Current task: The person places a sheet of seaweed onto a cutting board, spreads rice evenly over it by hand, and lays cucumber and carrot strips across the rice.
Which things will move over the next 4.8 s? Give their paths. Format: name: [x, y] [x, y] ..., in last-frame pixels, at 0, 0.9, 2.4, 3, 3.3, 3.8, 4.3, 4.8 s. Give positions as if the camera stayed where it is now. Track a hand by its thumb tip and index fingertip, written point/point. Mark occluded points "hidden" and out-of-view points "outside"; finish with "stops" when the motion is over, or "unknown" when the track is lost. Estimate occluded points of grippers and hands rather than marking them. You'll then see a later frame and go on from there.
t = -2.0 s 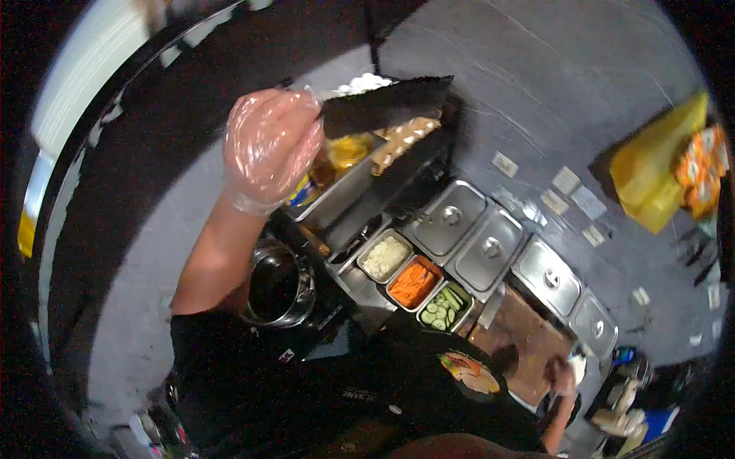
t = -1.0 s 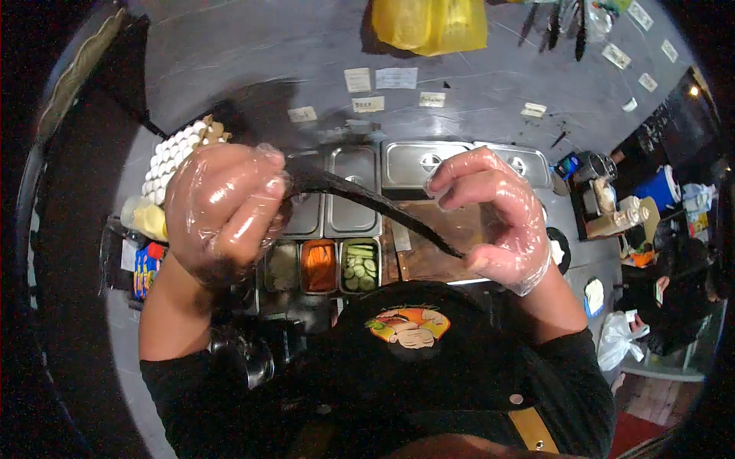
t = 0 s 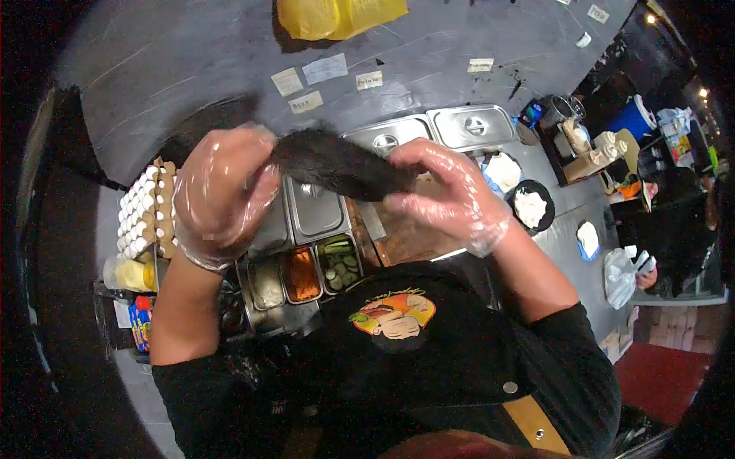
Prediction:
dark seaweed sheet: [342, 164] [441, 209] [507, 179] [483, 195] [456, 210] [446, 203] [437, 208] [446, 205]
left hand: [269, 161]/[269, 141] [403, 213]/[409, 219] [476, 190]/[473, 179] [463, 198]/[459, 195] [439, 207]/[434, 207] [426, 200]/[416, 200] [414, 209]/[396, 206] [423, 204]/[408, 202]
right hand: [393, 206]/[394, 168] [472, 207]/[465, 210] [532, 192]/[521, 176] [503, 188]/[500, 194] [505, 225]/[504, 221] [534, 217]/[540, 190] [536, 218]/[532, 189] [531, 214]/[530, 202]

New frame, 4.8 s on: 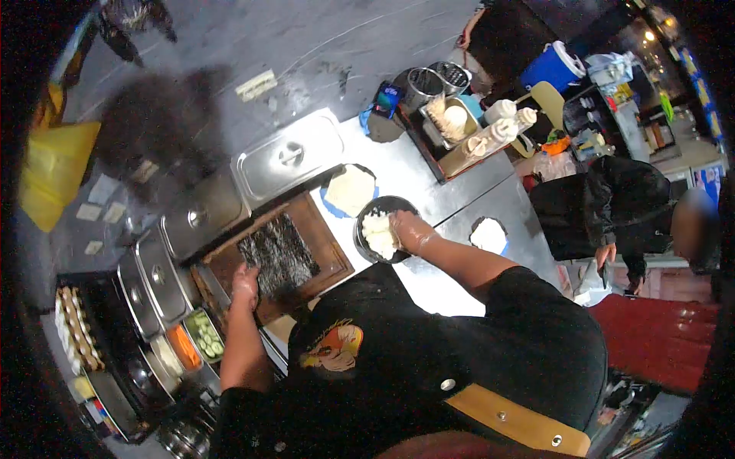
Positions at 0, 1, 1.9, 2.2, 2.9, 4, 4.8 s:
left hand: [259, 261]/[251, 256] [260, 262]/[247, 258] [256, 260]/[251, 257] [258, 262]/[246, 258] [260, 263]/[256, 260] [262, 269]/[262, 274] [310, 250]/[293, 222]
right hand: [396, 235]/[394, 219] [407, 243]/[403, 236] [398, 259]/[377, 241] [394, 251]/[386, 236] [402, 201]/[377, 211] [267, 272]/[270, 262] [323, 249]/[324, 236]

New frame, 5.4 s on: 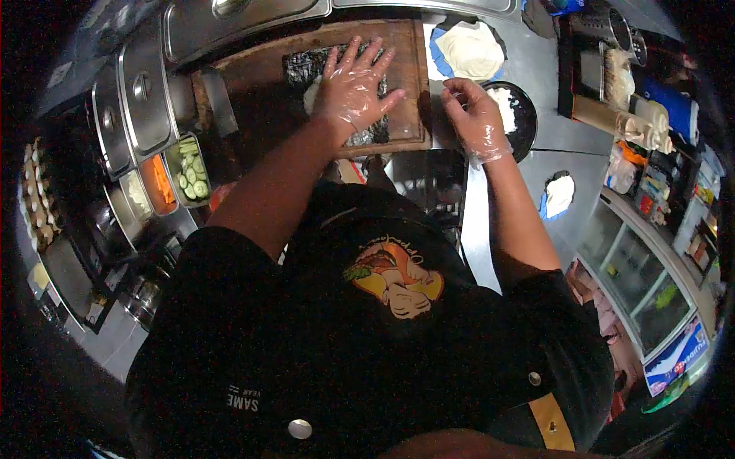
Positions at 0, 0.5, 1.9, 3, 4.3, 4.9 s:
handful of white rice: [317, 98] hidden [329, 108] [326, 114] [324, 108] [344, 94]
right hand: [444, 93]/[446, 84] [427, 89]/[427, 82] [305, 95]/[301, 55] [274, 96]/[264, 62] [280, 67]/[284, 43] [281, 89]/[289, 45]

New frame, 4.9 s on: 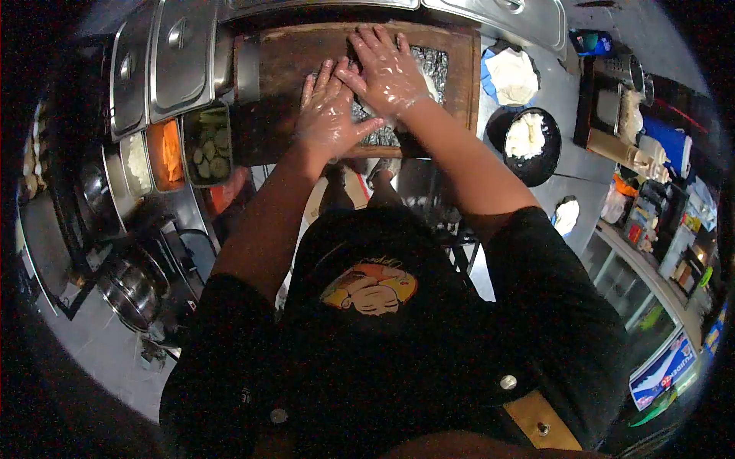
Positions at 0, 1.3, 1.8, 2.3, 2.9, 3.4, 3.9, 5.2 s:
handful of white rice: [404, 92] [405, 87] [408, 87] [402, 89] [403, 100] [405, 99] [398, 98] [388, 86]
left hand: [380, 116]/[354, 61] [366, 113]/[356, 60] [369, 130]/[351, 72] [371, 129]/[357, 76] [420, 90]/[410, 40] [432, 88]/[428, 41] [451, 90]/[448, 44] [477, 76]/[475, 37]
right hand: [341, 71]/[357, 31] [313, 111]/[308, 62] [344, 112]/[348, 63] [323, 116]/[311, 74] [513, 92]/[490, 69] [519, 86]/[494, 63] [516, 73]/[491, 54] [521, 86]/[498, 68]

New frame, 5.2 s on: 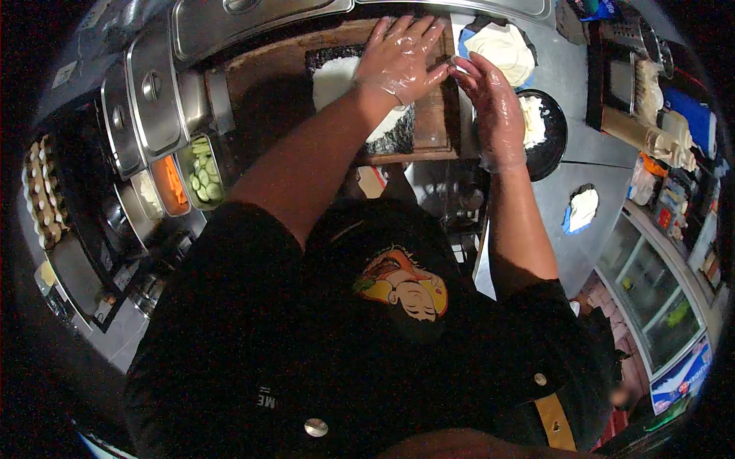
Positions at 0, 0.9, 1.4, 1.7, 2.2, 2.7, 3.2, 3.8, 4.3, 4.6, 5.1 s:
handful of white rice: [350, 94] [369, 100] [365, 99] [364, 98] [362, 99] [358, 94] [357, 95] [355, 96] [356, 91] stops
left hand: [449, 64]/[440, 19] [375, 76]/[368, 39] [379, 69]/[389, 32] [371, 70]/[392, 42] [381, 75]/[406, 49] [409, 93]/[406, 53] [408, 106]/[405, 63] [413, 94]/[411, 50] [406, 108]/[404, 65] [401, 116]/[402, 75] [401, 117]/[403, 72]
right hand: [495, 70]/[470, 51] [423, 86]/[435, 56] [407, 87]/[422, 50] [407, 88]/[422, 50] [407, 88]/[422, 50] [401, 89]/[418, 49] [396, 94]/[420, 52] [401, 86]/[417, 46] [398, 98]/[420, 52] [394, 104]/[420, 57] [392, 123]/[424, 65]

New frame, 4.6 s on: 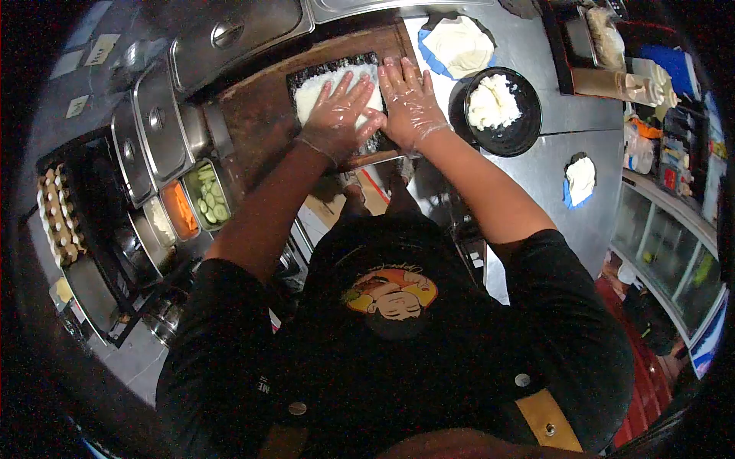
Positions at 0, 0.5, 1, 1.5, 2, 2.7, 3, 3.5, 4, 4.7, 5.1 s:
left hand: [376, 117]/[370, 80] [377, 118]/[371, 78] [373, 109]/[370, 68] [379, 95]/[375, 58] [374, 117]/[378, 79] [366, 146]/[376, 113] [362, 133]/[366, 94] [362, 138]/[367, 98] [370, 141]/[370, 97] [371, 141]/[374, 100] [371, 144]/[380, 103]
right hand: [368, 107]/[383, 62] [369, 125]/[387, 68] [379, 117]/[383, 71] [373, 98]/[384, 55] [375, 122]/[385, 75] [372, 132]/[387, 82] [369, 129]/[384, 84] [367, 131]/[378, 88] [374, 138]/[392, 93] [375, 138]/[389, 92] [374, 143]/[385, 96]

